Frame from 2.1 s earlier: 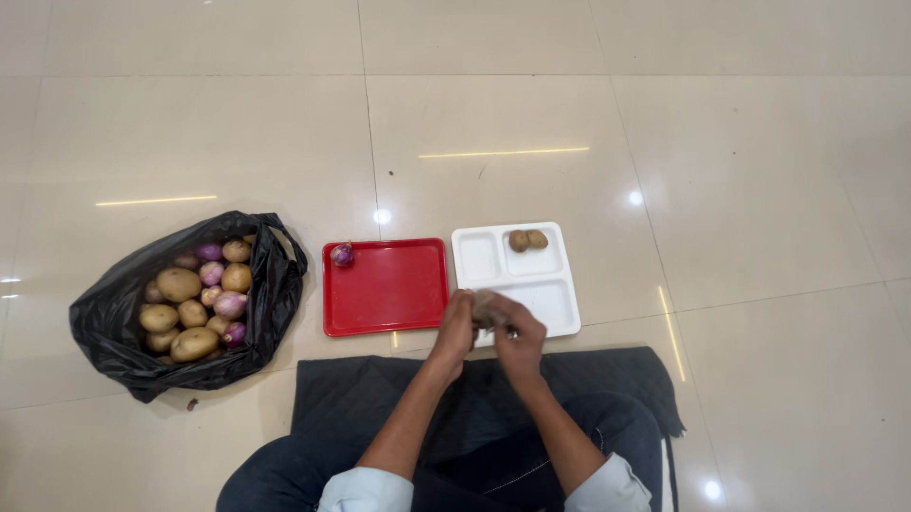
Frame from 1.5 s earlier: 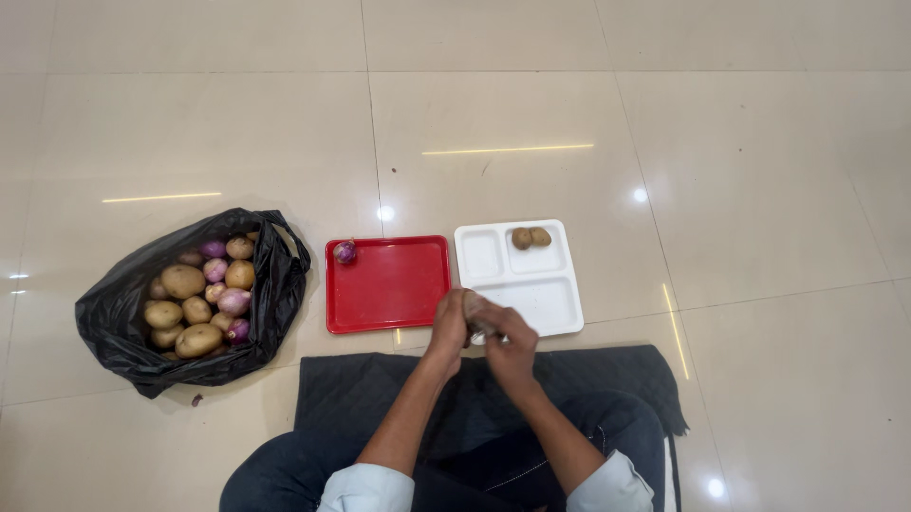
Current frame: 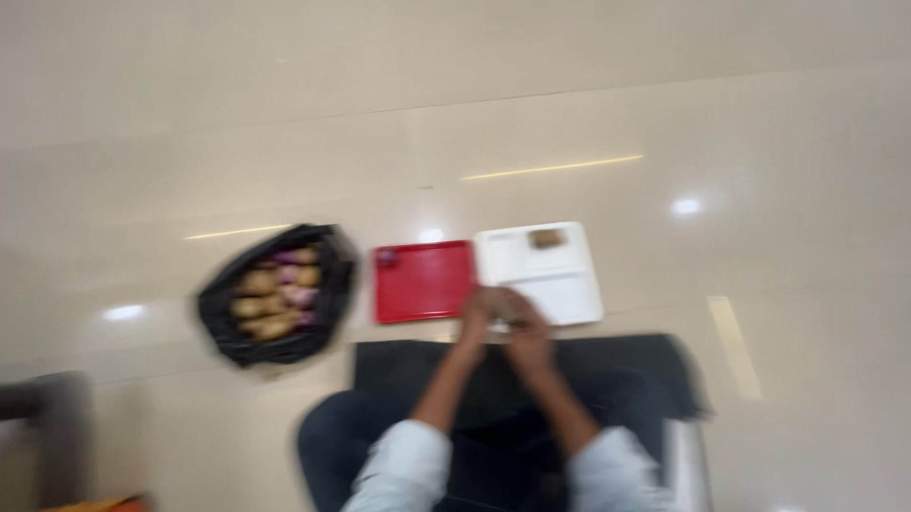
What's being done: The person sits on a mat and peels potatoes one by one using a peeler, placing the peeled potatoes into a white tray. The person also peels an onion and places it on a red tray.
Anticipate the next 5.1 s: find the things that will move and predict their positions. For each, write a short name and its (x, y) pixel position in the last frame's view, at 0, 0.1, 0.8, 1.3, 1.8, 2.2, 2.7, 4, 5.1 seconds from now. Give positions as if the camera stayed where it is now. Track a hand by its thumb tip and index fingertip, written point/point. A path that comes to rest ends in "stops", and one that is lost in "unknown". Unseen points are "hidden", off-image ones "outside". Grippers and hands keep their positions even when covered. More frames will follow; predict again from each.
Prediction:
small brown potato: (491, 303) (432, 290) (453, 295) (428, 298) (431, 310) (407, 316) (424, 290) (574, 259) (574, 259)
pale pink onion: (300, 296) (300, 296) (300, 296) (300, 296) (300, 296) (300, 296) (300, 296) hidden (470, 265)
small grey cloth: (505, 309) (444, 302) (461, 288) (429, 311) (439, 310) (409, 325) (449, 290) (516, 282) (477, 299)
left hand: (473, 280)/(489, 285) (426, 278)/(449, 289) (434, 280)/(459, 296) (407, 287)/(439, 300) (408, 295)/(430, 313) (387, 303)/(411, 304) (421, 307)/(414, 290) (263, 284)/(242, 284) (456, 264)/(468, 259)
right hand: (474, 321)/(467, 294) (464, 321)/(457, 295) (466, 297)/(459, 276) (446, 318)/(436, 295) (442, 315)/(431, 294) (420, 328)/(407, 305) (456, 282)/(457, 269) (517, 275)/(515, 260) (490, 301)/(481, 293)

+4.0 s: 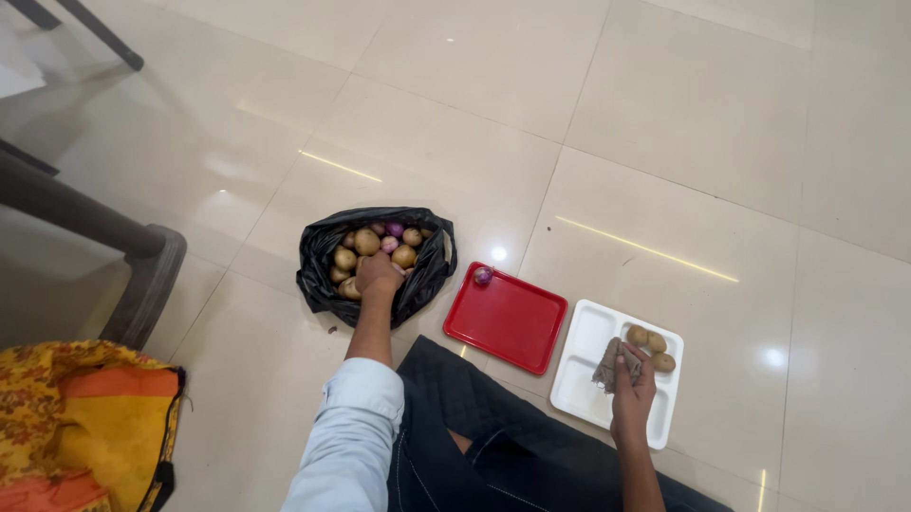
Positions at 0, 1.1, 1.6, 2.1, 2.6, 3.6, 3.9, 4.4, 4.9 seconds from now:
pale pink onion: hidden (634, 332) (656, 339) (660, 349) (654, 342) (662, 360) (665, 379) (632, 369) (629, 366)
small grey cloth: (615, 364) (576, 362) (592, 364) (601, 362) (589, 361) (596, 367) (600, 374) (593, 367) (581, 368)
left hand: (403, 269)/(387, 262) (570, 324)/(579, 324) (584, 329)/(595, 332) (582, 333)/(587, 338) (579, 332)/(588, 339) (578, 338)/(584, 340) (590, 374)/(585, 347) (576, 384)/(579, 349) (572, 381)/(576, 346)
right hand: (620, 358)/(622, 344) (587, 369)/(584, 358) (599, 378)/(596, 347) (603, 367)/(605, 341) (597, 371)/(598, 345) (600, 367)/(600, 350) (600, 365)/(593, 349) (599, 381)/(589, 354) (591, 380)/(583, 362)

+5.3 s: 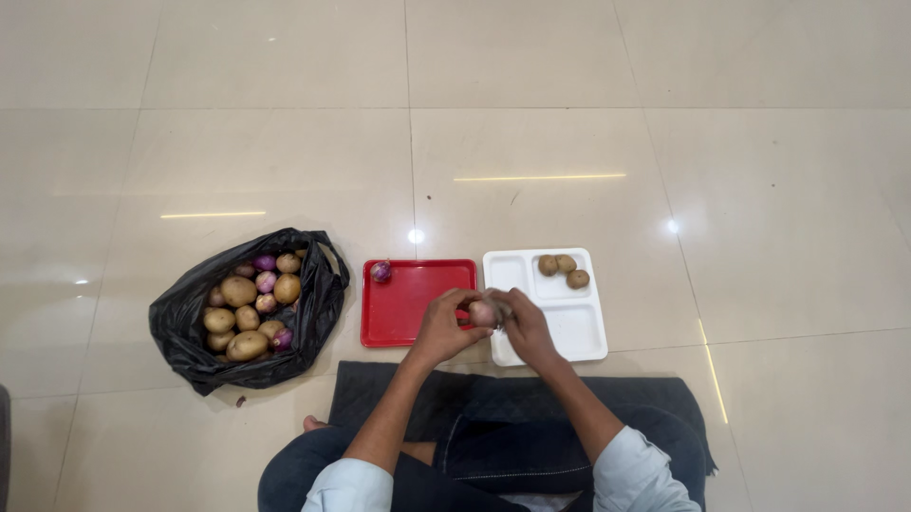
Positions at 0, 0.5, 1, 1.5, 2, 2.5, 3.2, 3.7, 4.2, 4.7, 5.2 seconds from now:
small grey cloth: (500, 310) (500, 308) (487, 316) (499, 312) (512, 309) (495, 310) (492, 320) (495, 307) (484, 324) (499, 314) (501, 311)
left hand: (487, 334)/(480, 297) (490, 332)/(482, 297) (488, 331)/(481, 298) (490, 335)/(482, 286) (497, 319)/(486, 299) (468, 294)/(483, 295) (475, 291)/(482, 306) (471, 294)/(482, 303) (467, 290)/(477, 299) (476, 295)/(482, 299) (478, 295)/(486, 295)

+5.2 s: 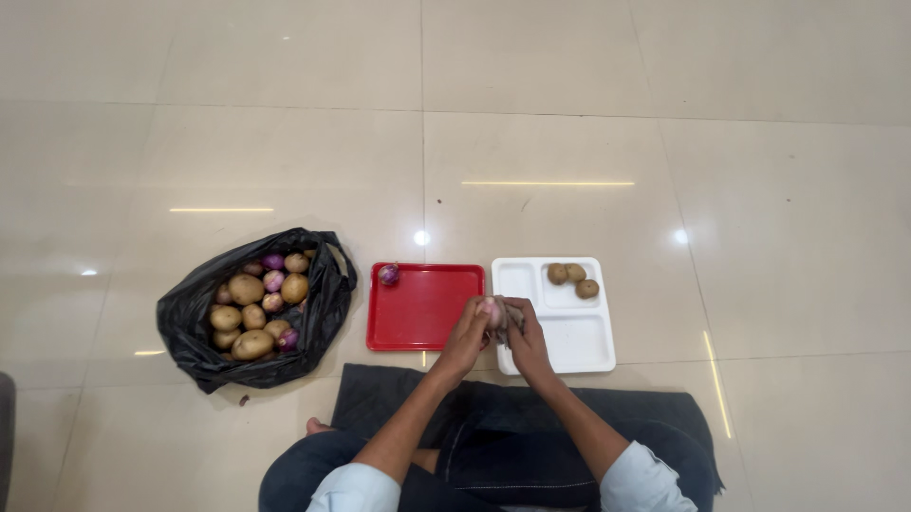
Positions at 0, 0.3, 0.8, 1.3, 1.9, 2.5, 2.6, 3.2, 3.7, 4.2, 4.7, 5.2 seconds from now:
pale pink onion: (490, 311) (490, 314) (481, 307) (482, 306) (482, 304) (483, 306) (484, 312) (493, 318) (486, 308) (508, 328) (493, 326) (482, 318)
left hand: (485, 302)/(493, 302) (488, 307)/(493, 306) (483, 303)/(489, 303) (486, 303)/(482, 298) (484, 304)/(479, 295) (489, 307)/(483, 301) (490, 312)/(483, 305) (495, 313)/(489, 305) (492, 309)/(486, 304) (521, 349)/(501, 316) (503, 349)/(492, 313) (491, 331)/(479, 308)
right hand: (505, 318)/(499, 306) (506, 320)/(500, 307) (505, 321)/(500, 307) (502, 326)/(496, 311) (501, 320)/(495, 305) (503, 318)/(495, 308) (503, 317)/(495, 307) (504, 315)/(496, 308) (508, 317)/(501, 309) (515, 325)/(503, 301) (520, 328)/(502, 305) (511, 336)/(492, 312)

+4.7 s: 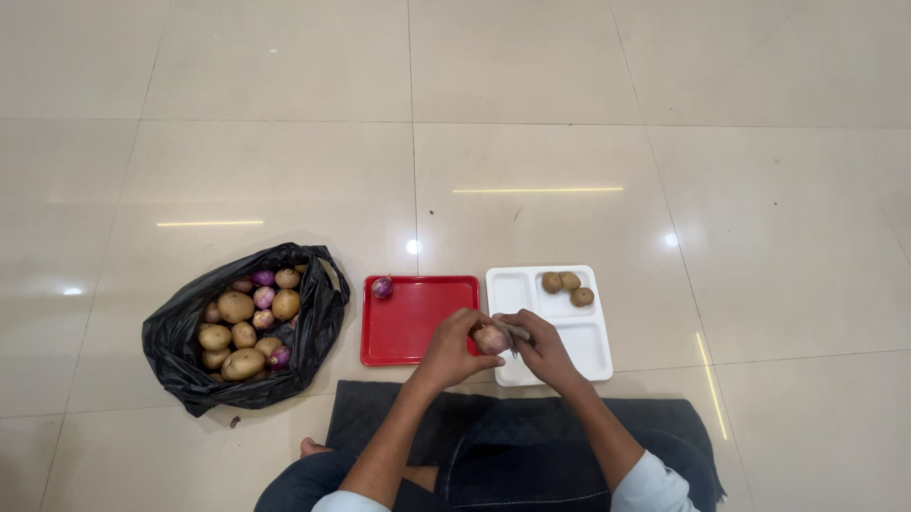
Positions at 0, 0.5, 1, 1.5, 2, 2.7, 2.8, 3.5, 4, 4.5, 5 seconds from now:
pale pink onion: (490, 338) (478, 330) (483, 329) (489, 333) (483, 326) (491, 330) (496, 328) (487, 329) (495, 330) (488, 326) (481, 314)
small grey cloth: (510, 333) (489, 340) (501, 340) (505, 330) (491, 339) (507, 328) (511, 324) (497, 337) (511, 326) (505, 331) (500, 334)
left hand: (500, 362)/(488, 325) (487, 343)/(475, 321) (491, 343)/(477, 320) (493, 346)/(484, 318) (488, 345)/(484, 312) (499, 348)/(490, 315) (501, 348)/(492, 314) (489, 349)/(484, 300) (496, 347)/(487, 308) (497, 340)/(491, 313) (483, 315)/(478, 303)

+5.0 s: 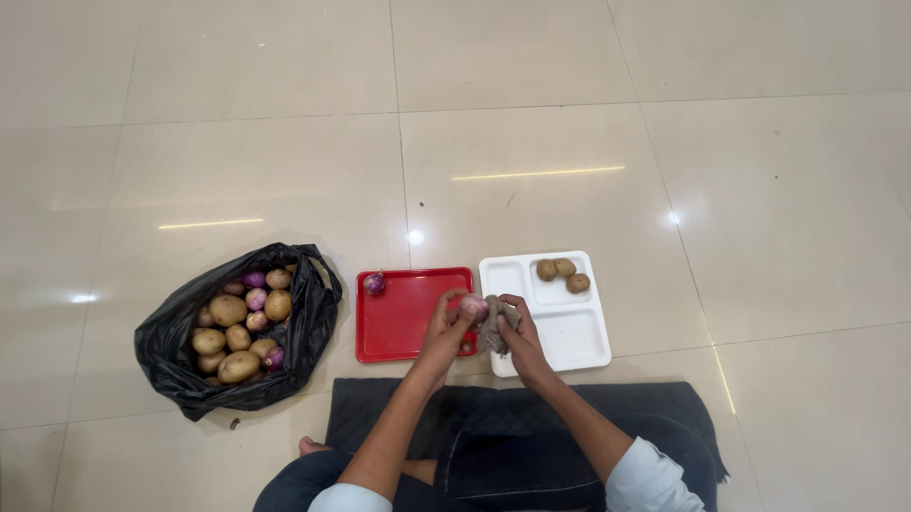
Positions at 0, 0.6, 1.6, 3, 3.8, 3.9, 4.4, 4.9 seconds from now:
pale pink onion: (473, 307) (468, 312) (474, 315) (467, 322) (476, 321) (475, 318) (481, 324) (469, 312)
left hand: (474, 309)/(469, 295) (456, 303)/(474, 316) (470, 309)/(482, 309) (462, 303)/(473, 324) (467, 309)/(476, 312) (467, 307)/(471, 310) (475, 311)/(476, 313) (467, 310)/(468, 306)
right hand: (500, 318)/(497, 301) (488, 332)/(485, 314) (499, 329)/(491, 308) (488, 335)/(484, 320) (494, 326)/(489, 311) stops

